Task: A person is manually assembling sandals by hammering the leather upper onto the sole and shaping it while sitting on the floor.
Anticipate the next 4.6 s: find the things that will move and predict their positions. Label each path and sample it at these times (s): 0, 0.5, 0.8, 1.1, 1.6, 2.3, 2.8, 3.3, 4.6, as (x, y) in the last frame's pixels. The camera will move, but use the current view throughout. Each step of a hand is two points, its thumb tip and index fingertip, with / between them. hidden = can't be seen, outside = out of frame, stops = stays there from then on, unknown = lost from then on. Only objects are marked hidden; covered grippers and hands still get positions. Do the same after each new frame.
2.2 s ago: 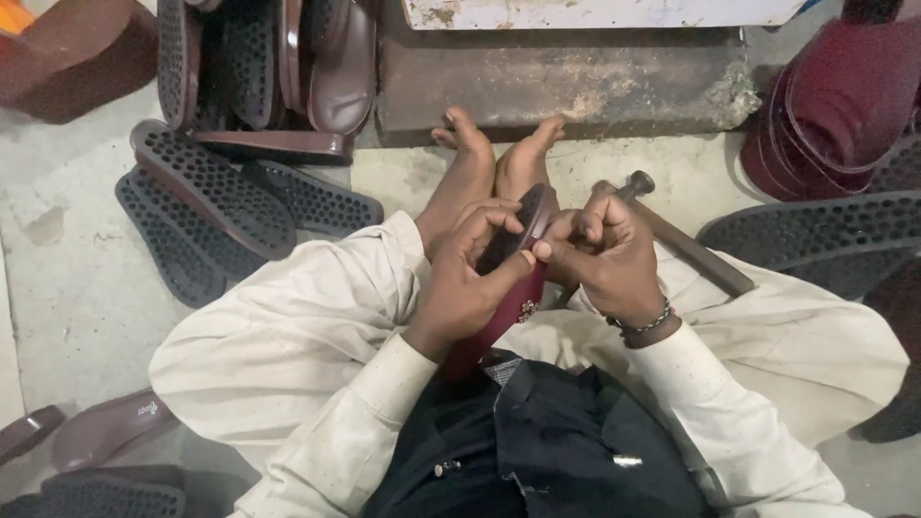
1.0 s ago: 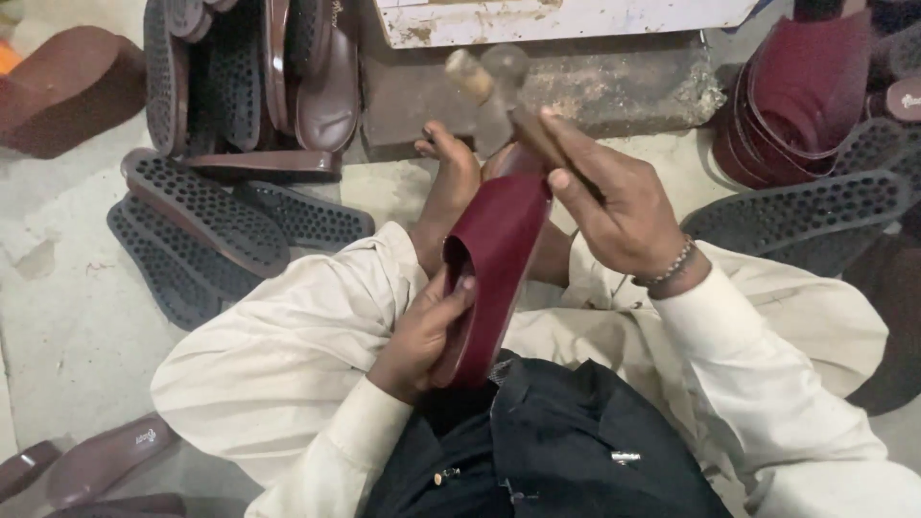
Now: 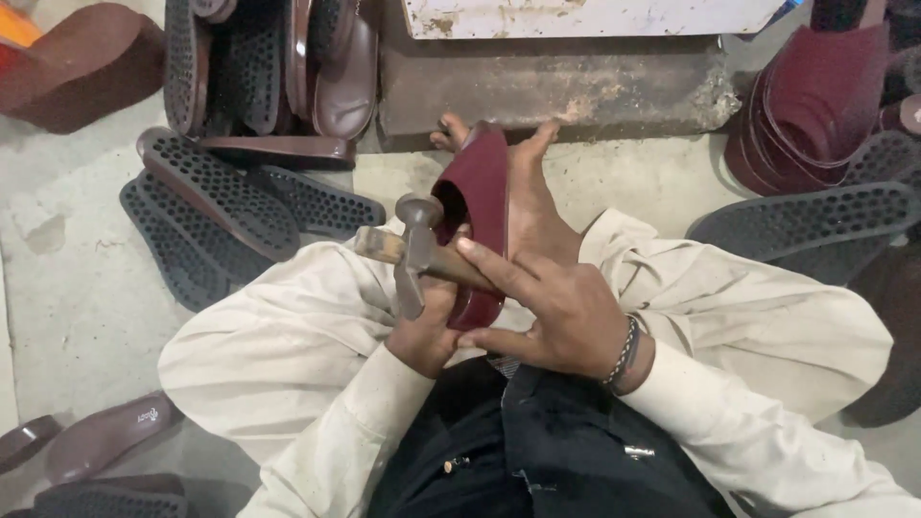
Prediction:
maroon slide sandal with gold ornament: (476, 223) (472, 207) (438, 267) (511, 342) (461, 315) (418, 321) (435, 317) (469, 326) (477, 200)
wooden-handled hammer: (460, 268) (499, 261) (607, 165) (503, 212) (457, 348) (447, 391) (570, 334) (572, 276) (655, 233)
left hand: (461, 267)/(454, 220) (484, 295)/(443, 216) (425, 183)/(398, 143) (558, 268)/(525, 124) (494, 220)/(490, 176) (380, 241)/(384, 227) (403, 214)/(398, 195) (486, 212)/(476, 188) (414, 228)/(377, 171)
right hand: (467, 355)/(471, 242) (507, 299)/(512, 241) (610, 224)/(596, 146) (586, 347)/(486, 173) (465, 323)/(467, 177) (471, 406)/(432, 367) (527, 341)/(519, 305) (511, 269)/(521, 236) (629, 185)/(624, 178)

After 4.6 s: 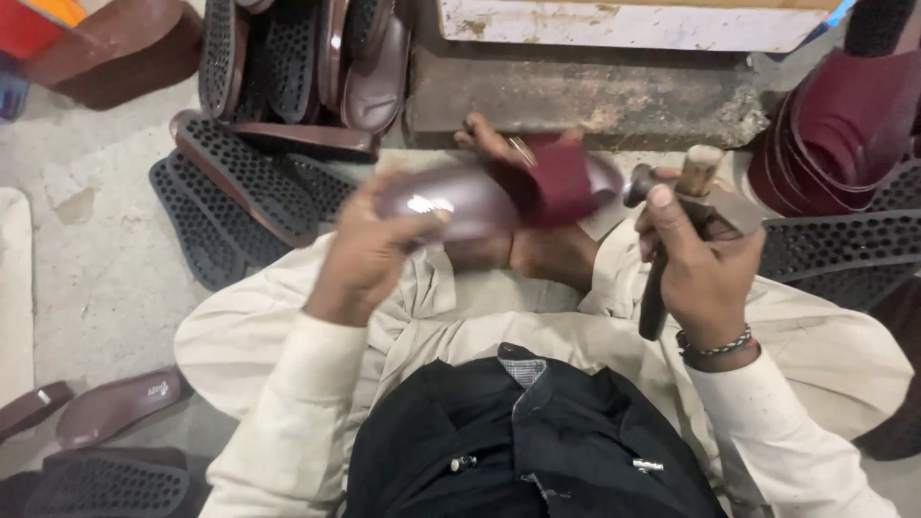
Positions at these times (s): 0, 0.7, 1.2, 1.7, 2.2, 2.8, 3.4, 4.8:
maroon slide sandal with gold ornament: (501, 196) (455, 157) (515, 188) (510, 224) (427, 194) (330, 133) hidden hidden
wooden-handled hammer: (676, 237) (605, 298) (620, 276) (638, 264) (639, 246) (640, 228) stops
left hand: (437, 218)/(405, 161) (489, 204)/(480, 192) (549, 231)/(490, 190) (520, 247)/(523, 240) (453, 211)/(442, 209) (434, 230)/(426, 232) (473, 190)/(449, 182) (540, 126)/(527, 137)
right hand: (655, 188)/(649, 181) (555, 257)/(561, 241) (562, 249)/(573, 223) (564, 231)/(575, 206) (593, 225)/(614, 202) (394, 173)/(388, 173) (488, 53)/(490, 36) outside

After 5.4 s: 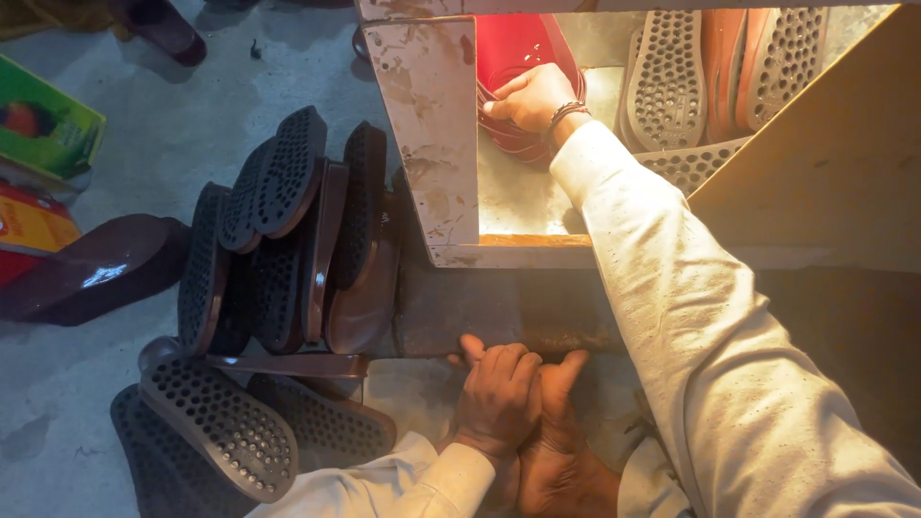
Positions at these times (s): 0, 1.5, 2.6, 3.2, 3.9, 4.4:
maroon leather upper with gold ornament: (515, 55) (583, 307) (742, 420) (756, 411) (772, 415) (788, 418)
brown sole with black dotted tread: (669, 81) (669, 81) (682, 80) (676, 83) (569, 412) (552, 406)
tan wooden box lid: (820, 165) (820, 165) (820, 165) (820, 165) (832, 266) (854, 466)
left hand: (548, 360)/(534, 373) (545, 329)/(541, 342) (699, 115)/(653, 102) (669, 76)/(649, 61) (588, 456)/(559, 381) (544, 440)/(546, 411)
right hand: (484, 106)/(490, 99) (622, 388)/(669, 356) (757, 431)/(734, 420) (783, 427)/(765, 416) unknown

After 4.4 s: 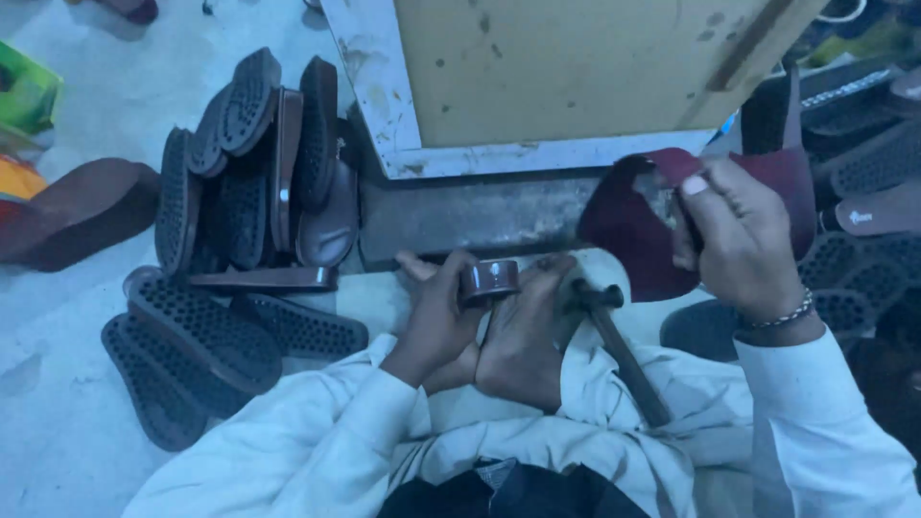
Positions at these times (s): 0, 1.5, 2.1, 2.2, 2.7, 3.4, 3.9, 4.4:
maroon leather upper with gold ornament: (643, 223) (496, 287) (493, 289) (493, 290) (496, 299) (498, 381) (477, 388) (473, 381)
brown sole with black dotted tread: (489, 281) (492, 306) (492, 308) (493, 308) (496, 319) (477, 409) (463, 420) (464, 417)
left hand: (480, 302)/(479, 275) (498, 307)/(498, 262) (502, 308)/(503, 270) (502, 309)/(503, 272) (504, 320)/(502, 279) (511, 461)/(482, 408) (493, 473)/(467, 407) (480, 427)/(476, 408)
right hand: (693, 179)/(672, 205) (520, 274)/(505, 272) (512, 285)/(504, 270) (511, 286)/(503, 271) (517, 285)/(513, 275) (490, 387)/(484, 376) (474, 373)/(485, 368) (467, 387)/(480, 379)

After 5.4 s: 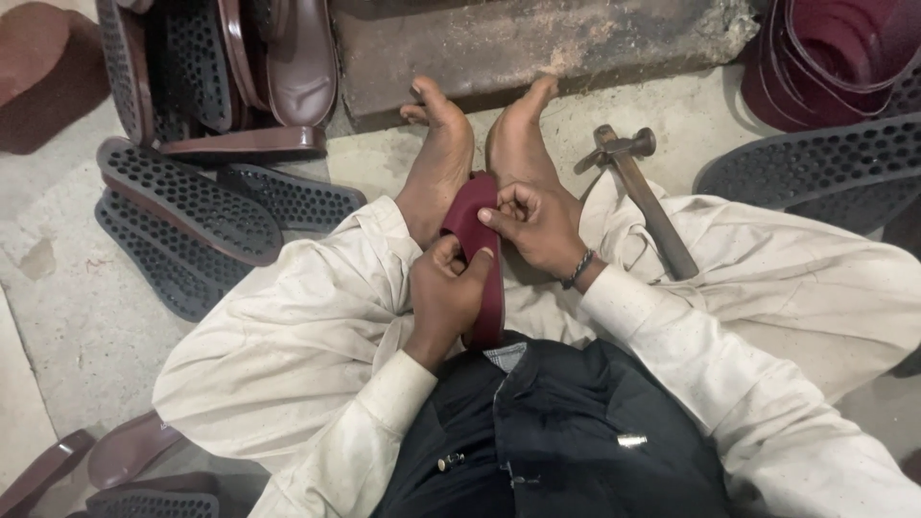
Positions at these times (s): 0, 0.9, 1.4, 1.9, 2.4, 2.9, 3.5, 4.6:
maroon leather upper with gold ornament: (476, 237) (465, 232) (473, 242) (474, 246) (477, 255) (479, 259) (477, 301) (487, 288)
brown sole with black dotted tread: (465, 259) (476, 235) (479, 228) (479, 231) (477, 247) (454, 262) (459, 292) (470, 281)
left hand: (482, 254)/(478, 265) (473, 247)/(443, 276) (452, 173)/(461, 188) (456, 177)/(464, 193) (466, 179)/(467, 181) (510, 342)/(468, 257) (506, 373)/(457, 265) (487, 334)/(450, 260)
right hand: (483, 211)/(492, 207) (476, 218)/(481, 174) (475, 219)/(479, 173) (475, 209)/(477, 176) (472, 182)/(486, 182) (505, 283)/(511, 290) (474, 302)/(489, 310) (494, 279)/(508, 282)

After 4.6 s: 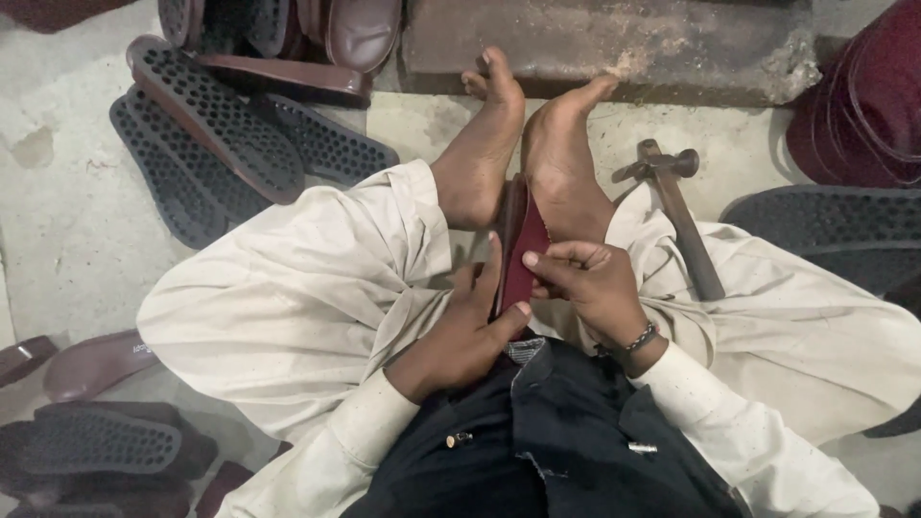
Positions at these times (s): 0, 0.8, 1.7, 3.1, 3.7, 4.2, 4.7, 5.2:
wooden-handled hammer: (681, 216) (681, 216) (681, 216) (681, 216) (681, 216) (674, 213) (616, 103) (534, 154)
maroon leather upper with gold ornament: (524, 262) (519, 255) (524, 243) (536, 239) (546, 267) (474, 203) (536, 222) (514, 216)
brown sole with black dotted tread: (508, 252) (505, 251) (508, 231) (527, 206) (534, 229) (467, 241) (513, 254) (501, 243)
left hand: (528, 301)/(495, 226) (519, 249)/(504, 193) (514, 256)/(517, 195) (557, 195)/(549, 164) (557, 219)/(550, 195) (459, 248)/(436, 214) (497, 263)/(512, 223) (499, 232)/(507, 195)
right hand: (527, 257)/(538, 264) (538, 219)/(550, 243) (549, 175)/(544, 169) (562, 186)/(580, 175) (566, 210)/(614, 210) (643, 203)/(658, 173) (588, 196)/(643, 64) (542, 208)/(535, 143)

